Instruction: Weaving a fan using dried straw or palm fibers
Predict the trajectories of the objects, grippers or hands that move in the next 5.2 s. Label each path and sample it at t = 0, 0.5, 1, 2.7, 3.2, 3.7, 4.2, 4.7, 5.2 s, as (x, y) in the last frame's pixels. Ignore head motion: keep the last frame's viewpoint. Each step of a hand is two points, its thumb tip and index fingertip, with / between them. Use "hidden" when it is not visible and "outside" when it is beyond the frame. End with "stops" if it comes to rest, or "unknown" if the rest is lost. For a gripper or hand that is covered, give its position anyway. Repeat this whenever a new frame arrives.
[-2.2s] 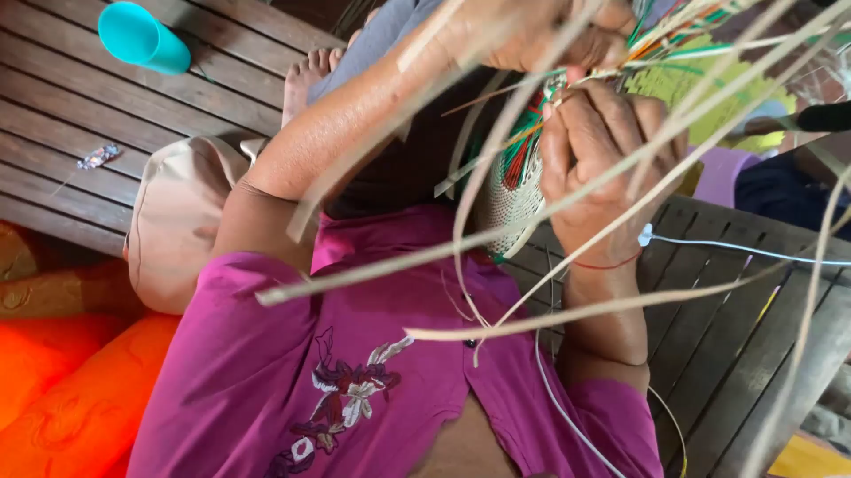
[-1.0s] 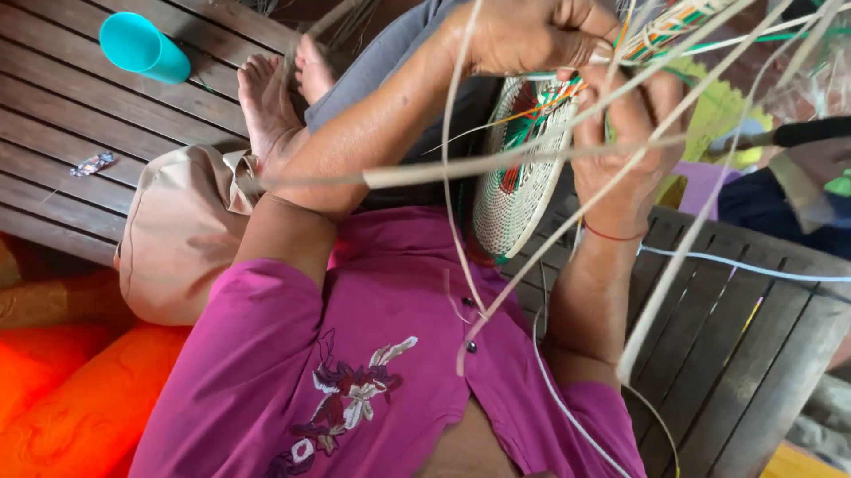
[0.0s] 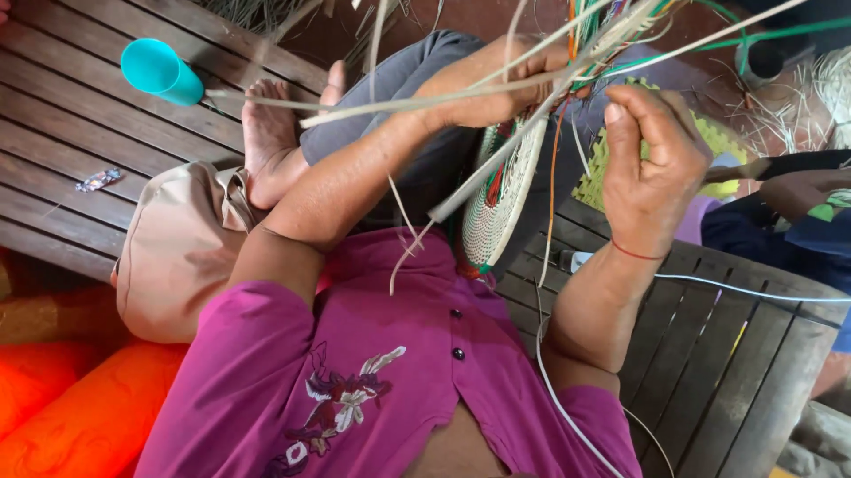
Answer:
woven straw fan with fiber handle: (509, 170) (513, 165) (508, 171) hidden hidden (513, 144) (512, 167) stops
left hand: (566, 89)/(548, 107) (565, 91)/(555, 101) (560, 93)/(569, 91) unknown
right hand: (609, 108)/(611, 89) (596, 101)/(601, 81) (543, 144)/(532, 119) (572, 304)/(569, 308) (574, 208)/(567, 213) (834, 312)/(799, 302) (598, 108)/(606, 99) (649, 99)/(653, 102) (596, 114)/(598, 92)

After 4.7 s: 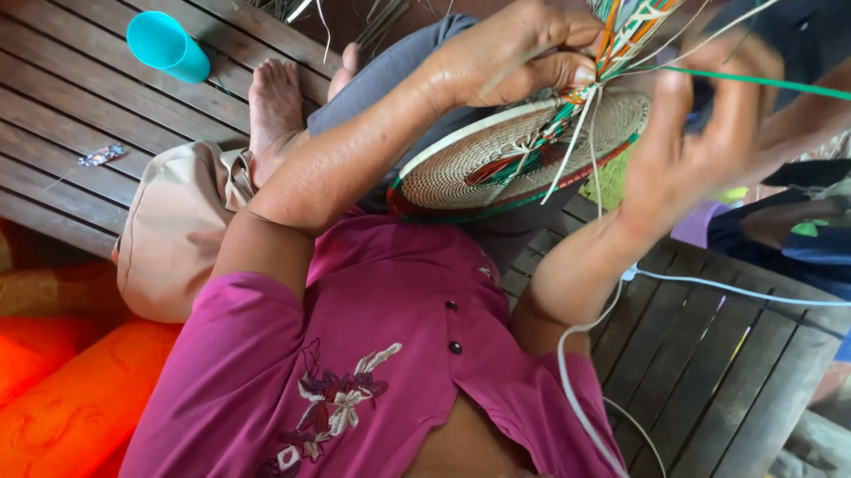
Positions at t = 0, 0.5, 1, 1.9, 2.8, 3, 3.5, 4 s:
woven straw fan with fiber handle: (529, 149) (528, 148) (532, 150) (518, 149) (533, 167) (544, 171) (539, 167) (538, 163)
left hand: (587, 79)/(574, 77) (599, 82)/(590, 72) (601, 77)/(581, 72) (608, 67)/(602, 64) (613, 95)/(621, 104) (604, 109)/(603, 103) (605, 100)/(598, 102) (621, 87)/(597, 98)
right hand: (676, 72)/(681, 74) (623, 84)/(627, 59) (637, 71)/(646, 69) (542, 119)/(552, 110) (601, 99)/(607, 94) (634, 77)/(641, 69) (644, 95)/(662, 73) (550, 149)/(553, 142)

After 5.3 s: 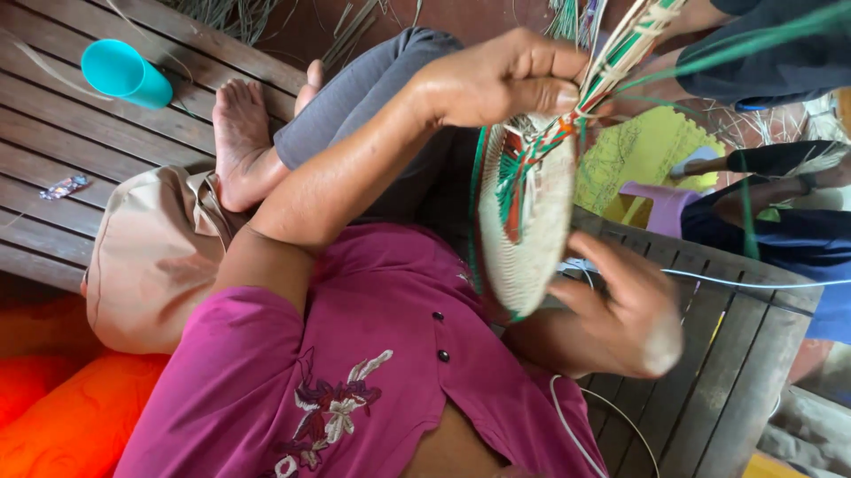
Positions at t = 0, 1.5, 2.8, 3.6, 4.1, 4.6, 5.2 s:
woven straw fan with fiber handle: (529, 179) (524, 191) (520, 193) (520, 192) stops
left hand: (572, 107)/(602, 109) (580, 150)/(574, 138) (565, 133)/(559, 134) (562, 129)/(559, 135) (557, 139)/(580, 120) (555, 130)/(564, 121) (558, 126)/(565, 113)
right hand: (546, 293)/(571, 237) (584, 148)/(609, 115) (550, 149)/(583, 152) (557, 141)/(567, 135) (581, 123)/(600, 120) (557, 130)/(573, 127) (569, 133)/(579, 129)

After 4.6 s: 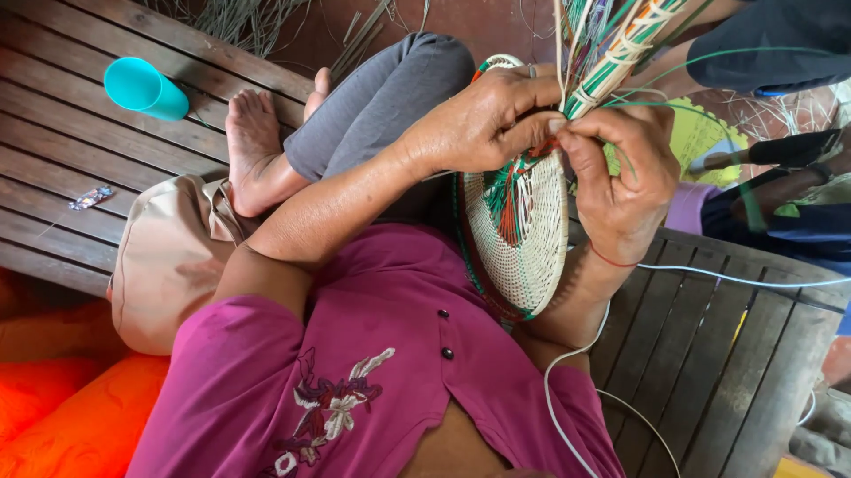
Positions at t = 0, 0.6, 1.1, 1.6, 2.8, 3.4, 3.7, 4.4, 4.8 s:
woven straw fan with fiber handle: (516, 190) (515, 188) (526, 131) (510, 179) stops
left hand: (556, 128)/(565, 120) (558, 124)/(565, 111) (574, 58)/(612, 31) (550, 108)/(587, 96) (561, 110)/(571, 115) (557, 109)/(588, 108) (564, 110)/(527, 115) (565, 114)/(560, 124) (567, 114)/(565, 125)
right hand: (558, 129)/(574, 125) (570, 131)/(579, 127) (619, 81)/(628, 54) (602, 88)/(603, 81) (591, 110)/(594, 95) (533, 131)/(539, 118) (587, 129)/(600, 114) (558, 134)/(602, 121) (554, 128)/(590, 106)

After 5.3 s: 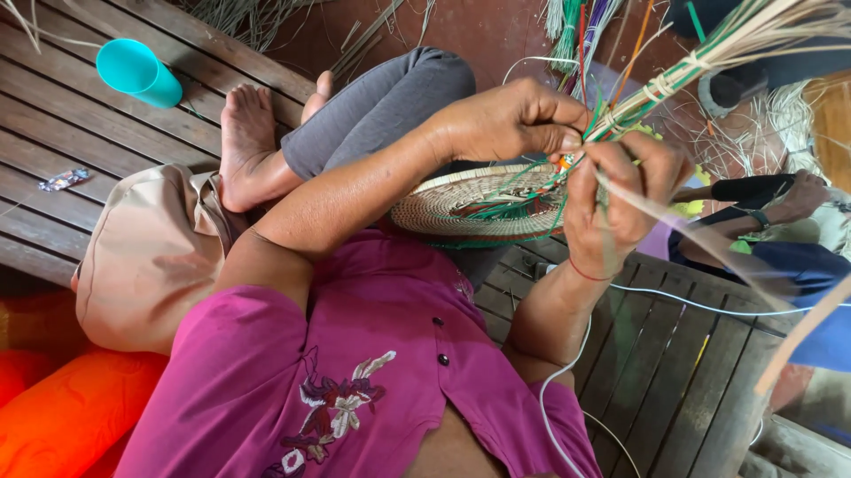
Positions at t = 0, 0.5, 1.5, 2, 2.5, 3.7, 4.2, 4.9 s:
woven straw fan with fiber handle: (511, 199) (511, 200) (504, 195) (503, 190) (501, 192) (539, 180) (504, 193) (502, 195)
left hand: (571, 149)/(587, 152) (566, 145)/(535, 139) (562, 133)/(538, 136) (553, 125)/(525, 132) (551, 134)/(537, 138) (575, 99)/(617, 58) (531, 120)/(553, 120) (523, 131)/(535, 130)
right hand: (584, 151)/(586, 142) (613, 151)/(625, 139) (553, 161)/(564, 151) (549, 154)/(571, 147) (557, 169)/(568, 152) (562, 257)/(568, 202) (578, 162)/(597, 124) (585, 133)/(596, 118)

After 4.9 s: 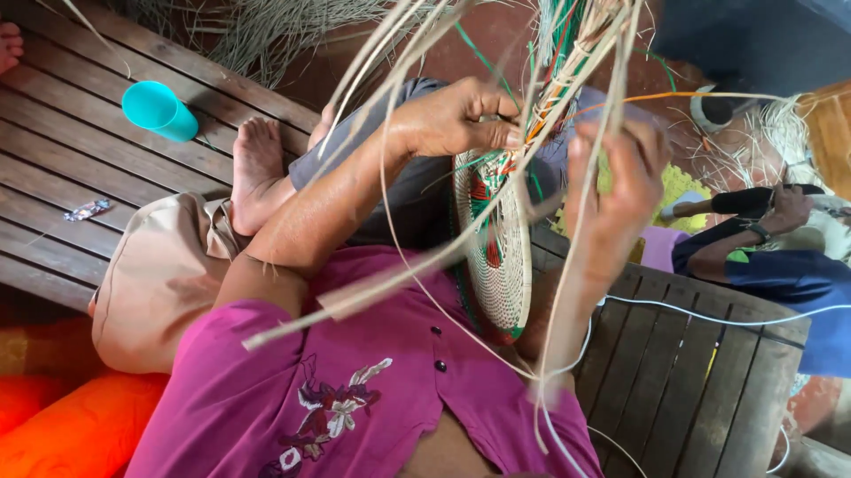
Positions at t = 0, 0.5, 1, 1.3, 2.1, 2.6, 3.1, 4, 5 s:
left hand: (513, 145)/(525, 143) (523, 147)/(517, 158) (516, 143)/(517, 153) (528, 143)/(525, 157) (505, 140)/(510, 153) (519, 143)/(506, 159) (528, 145)/(528, 154) (522, 149)/(525, 156) (517, 145)/(505, 151)
right hand: (567, 143)/(576, 129) (541, 132)/(568, 131) (552, 133)/(556, 125) (527, 137)/(547, 141) (525, 178)/(536, 160) (525, 173)/(545, 152) (522, 173)/(530, 155) (573, 158)/(573, 141) (534, 176)/(542, 155)

